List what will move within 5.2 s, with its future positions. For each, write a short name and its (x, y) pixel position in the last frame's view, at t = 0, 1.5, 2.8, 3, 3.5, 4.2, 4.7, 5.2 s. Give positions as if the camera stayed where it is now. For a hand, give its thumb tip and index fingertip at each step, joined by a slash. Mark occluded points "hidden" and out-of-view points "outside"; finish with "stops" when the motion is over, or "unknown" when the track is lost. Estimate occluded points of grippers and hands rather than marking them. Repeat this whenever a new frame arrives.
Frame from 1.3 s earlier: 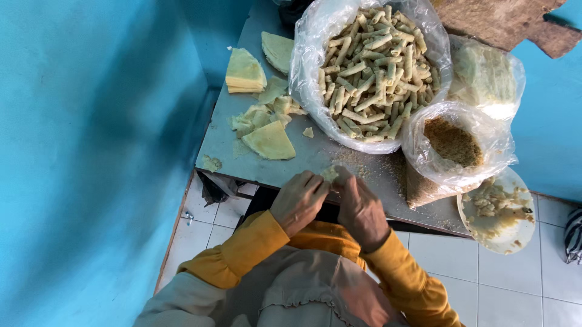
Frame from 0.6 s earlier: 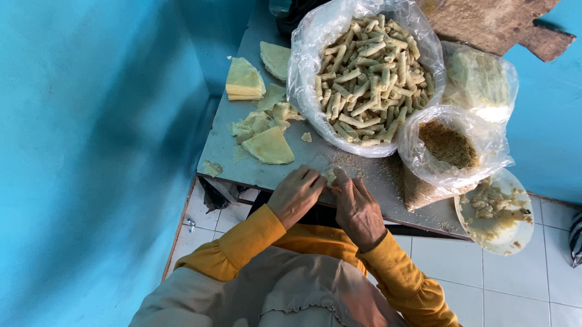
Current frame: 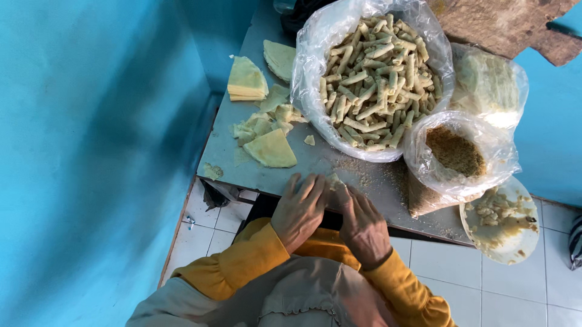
triangular pastry wrapper: (272, 150) (272, 142) (332, 186) (337, 191) stops
left hand: (320, 205)/(322, 184) (257, 154)/(258, 147) (317, 215)/(320, 191) (323, 210)/(324, 200) (324, 212)/(327, 199) (323, 211)/(326, 198) (321, 209)/(321, 202) (322, 210)/(321, 201)
right hand: (349, 209)/(344, 183) (285, 149)/(287, 126) (348, 209)/(342, 194) (476, 218)/(445, 194) (471, 214)/(470, 205) (341, 197)/(332, 171) (370, 209)/(345, 196) (436, 151)/(440, 135)

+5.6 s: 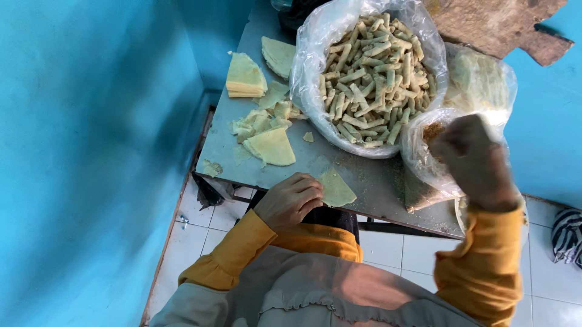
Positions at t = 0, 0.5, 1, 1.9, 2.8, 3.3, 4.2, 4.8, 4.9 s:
triangular pastry wrapper: (336, 189) (332, 187) (331, 187) (332, 187) (329, 180) (332, 180) (332, 177) (330, 170) (334, 168)
left hand: (320, 205)/(318, 198) (321, 201)/(318, 197) (322, 197)/(318, 196) (322, 206)/(325, 194) (322, 197)/(326, 188) (326, 180)/(324, 177) (319, 194)/(321, 185) (333, 177)/(322, 144) (299, 161)/(296, 132)
right hand: (437, 148)/(447, 136) (345, 207)/(339, 190) (343, 212)/(339, 196) (342, 207)/(351, 179) (344, 194)/(341, 167) (347, 184)/(344, 149) (343, 191)/(340, 166) (347, 183)/(342, 151) (342, 180)/(341, 148)

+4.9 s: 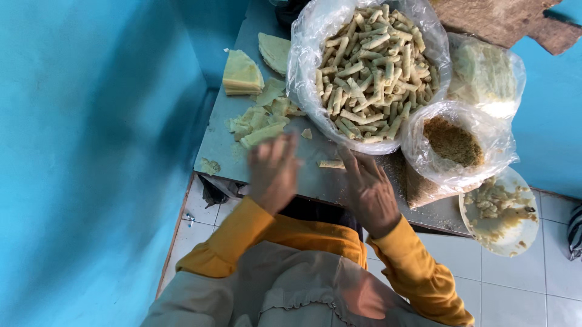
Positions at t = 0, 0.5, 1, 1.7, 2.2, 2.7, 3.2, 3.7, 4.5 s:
triangular pastry wrapper: (262, 136) (271, 144) (264, 136) (320, 163) (322, 173) (323, 178) (324, 177) (326, 181) (327, 187)
left hand: (297, 158)/(294, 129) (242, 147)/(250, 127) (264, 147)/(249, 136) (319, 171)/(318, 150) (314, 178)/(318, 164) (313, 185)/(313, 170) (313, 186)/(312, 171) (319, 192)/(317, 172) (309, 188)/(304, 172)
right hand: (340, 176)/(339, 144) (318, 156)/(308, 122) (282, 144)/(281, 123) (325, 173)/(337, 143) (328, 183)/(340, 149) (328, 188)/(341, 154) (327, 193)/(347, 157) (329, 193)/(346, 164) (342, 190)/(352, 165)

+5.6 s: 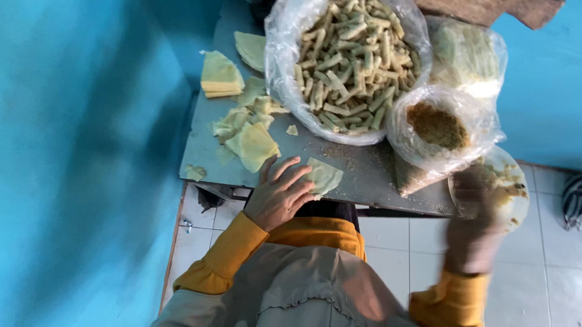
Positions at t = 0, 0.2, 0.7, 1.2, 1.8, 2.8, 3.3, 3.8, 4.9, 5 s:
triangular pastry wrapper: (323, 177) (323, 177) (322, 177) (311, 181) (311, 182) (315, 182) (315, 182) (315, 182) (310, 180) (310, 178)
left hand: (313, 197)/(310, 187) (311, 196)/(311, 188) (305, 194)/(305, 189) (296, 197)/(297, 189) (296, 196)/(295, 189) (298, 197)/(295, 189) (298, 198)/(296, 189) (297, 197)/(295, 192) (303, 201)/(302, 189) (302, 200)/(303, 189)
right hand: (469, 196)/(469, 175) (503, 191)/(496, 169) (496, 186)/(484, 179) (331, 183)/(309, 160) (335, 181)/(321, 160) (375, 180)/(356, 161) (415, 132)/(416, 106) (394, 137)/(403, 123) (331, 187)/(335, 161) (326, 190)/(333, 161)

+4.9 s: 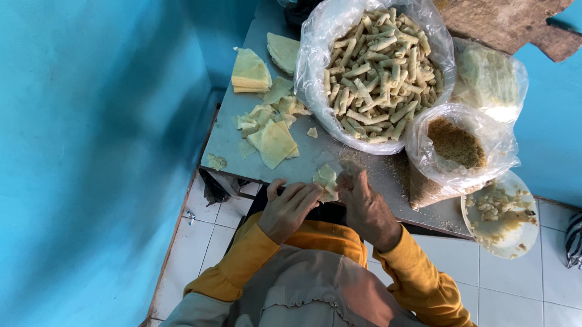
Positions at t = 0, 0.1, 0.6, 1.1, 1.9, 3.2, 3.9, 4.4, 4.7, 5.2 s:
triangular pastry wrapper: (276, 144) (276, 144) (276, 144) (276, 144) (276, 144) (277, 137) (314, 162) (316, 168) (320, 171) (320, 176)
left hand: (316, 202)/(317, 190) (315, 201)/(318, 190) (316, 188)/(321, 180) (323, 183)/(320, 178) (315, 182)/(319, 173) (276, 153)/(272, 139) (307, 172)/(306, 164) (315, 177)/(313, 170) (319, 181)/(318, 174) (319, 180)/(318, 175)
right hand: (345, 191)/(353, 166) (340, 193)/(353, 165) (333, 182)/(331, 150) (335, 183)/(335, 147) (336, 180)/(344, 157) (293, 159)/(308, 130) (323, 174)/(338, 149) (326, 183)/(347, 151) (329, 185)/(351, 157) (331, 190)/(354, 163)

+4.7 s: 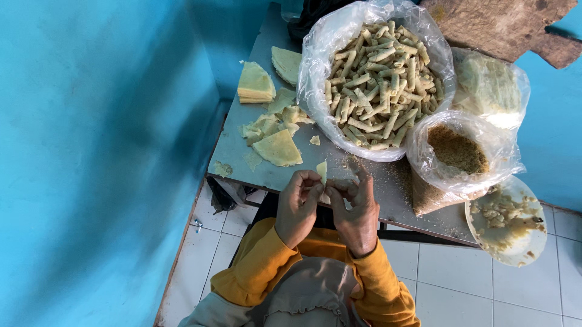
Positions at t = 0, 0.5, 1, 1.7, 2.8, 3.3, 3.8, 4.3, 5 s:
triangular pastry wrapper: (323, 177) (323, 182) (333, 196) (385, 160) (344, 192) (344, 193) (342, 192) (334, 194) (345, 192)
triangular pastry wrapper: hidden hidden (325, 188) (279, 147) (270, 147) stops
left hand: (321, 187)/(320, 181) (322, 186)/(321, 182) (327, 194)/(320, 182) (269, 144)/(270, 136) (328, 211)/(332, 200) (328, 193)/(324, 189) (328, 195)/(325, 181) (324, 192)/(320, 189) (327, 204)/(336, 194)
right hand: (332, 191)/(352, 163) (333, 196)/(355, 170) (343, 195)/(361, 169) (388, 167)/(412, 149) (356, 200)/(347, 168) (443, 161)/(432, 153) (434, 141)/(444, 124) (342, 194)/(343, 182) (364, 196)/(365, 176)

